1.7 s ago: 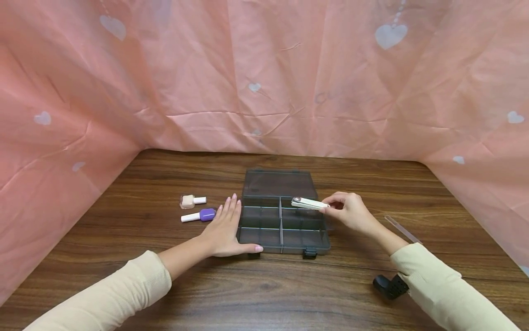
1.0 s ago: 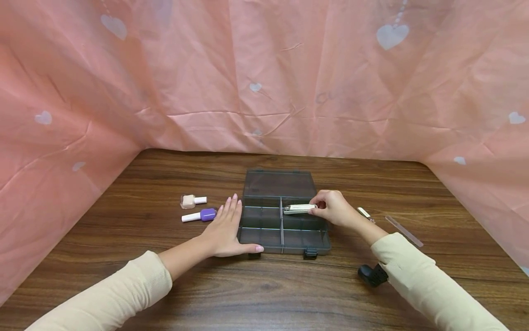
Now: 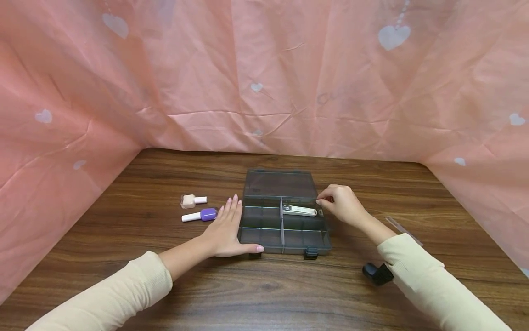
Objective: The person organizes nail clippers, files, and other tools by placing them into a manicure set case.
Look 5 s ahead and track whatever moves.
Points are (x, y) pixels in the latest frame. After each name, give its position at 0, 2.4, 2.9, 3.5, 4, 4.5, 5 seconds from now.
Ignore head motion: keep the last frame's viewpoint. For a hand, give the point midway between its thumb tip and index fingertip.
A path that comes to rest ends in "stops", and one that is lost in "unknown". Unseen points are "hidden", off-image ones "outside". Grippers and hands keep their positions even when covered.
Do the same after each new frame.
small silver nail clipper: hidden (366, 216) (366, 216) (363, 216) (358, 216) (349, 213) (336, 216)
right hand: (322, 201) (375, 225) (377, 225) (378, 223) (373, 219) (365, 216) (352, 219)

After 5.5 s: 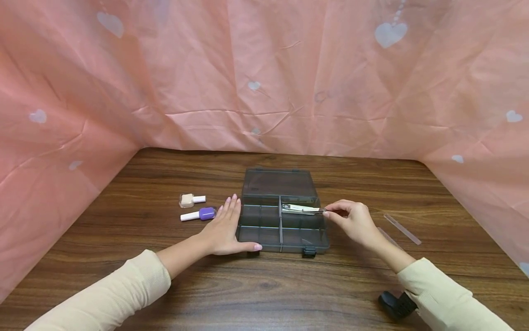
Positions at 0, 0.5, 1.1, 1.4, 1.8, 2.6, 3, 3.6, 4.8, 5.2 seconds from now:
small silver nail clipper: (314, 210) (303, 210) (297, 215) stops
right hand: (329, 213) (316, 211) (310, 213) (310, 213) (311, 212) (332, 214) (338, 217) (351, 220) (396, 237) (402, 246)

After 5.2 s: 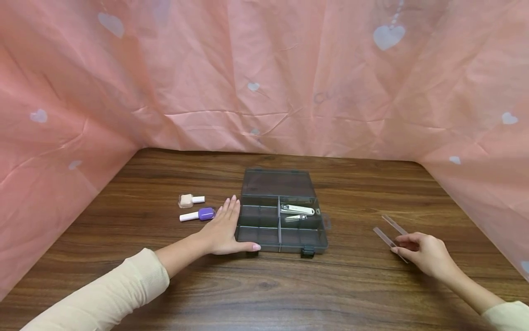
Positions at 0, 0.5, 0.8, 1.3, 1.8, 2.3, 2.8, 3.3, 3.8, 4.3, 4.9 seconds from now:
clear glass nail file: (390, 243) (391, 243) (390, 243) (390, 242) (390, 239) (388, 237) (382, 229) (372, 222) (354, 221) (331, 219) (308, 223)
right hand: (399, 246) (402, 251) (405, 251) (409, 251) (407, 245) (405, 244) (399, 236) (388, 229) (371, 228) (347, 226) (325, 227)

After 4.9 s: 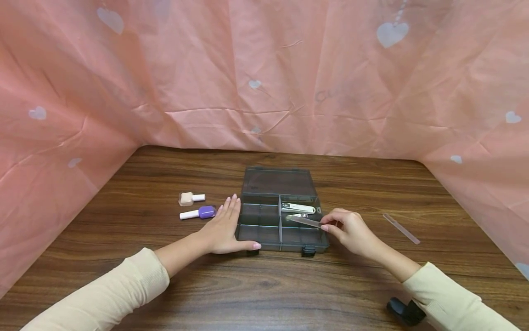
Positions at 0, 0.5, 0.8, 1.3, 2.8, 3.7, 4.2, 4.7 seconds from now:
clear glass nail file: (309, 222) (301, 224) (300, 229) (301, 233) stops
right hand: (326, 227) (318, 227) (315, 230) (315, 230) (372, 227) (408, 230) (411, 236) (413, 236)

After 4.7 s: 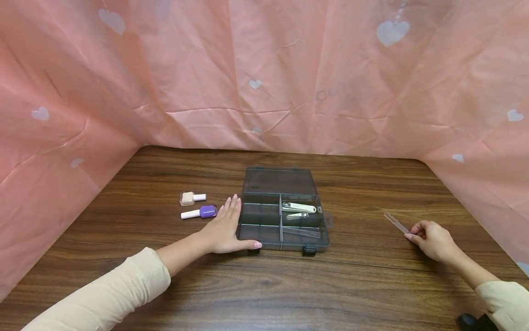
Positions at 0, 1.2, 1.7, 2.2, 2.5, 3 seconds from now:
clear glass nail file: (402, 227) (396, 224) (389, 216) (373, 212) (364, 211) hidden
right hand: (414, 235) (410, 232) (406, 224) (391, 218) (381, 218) unknown

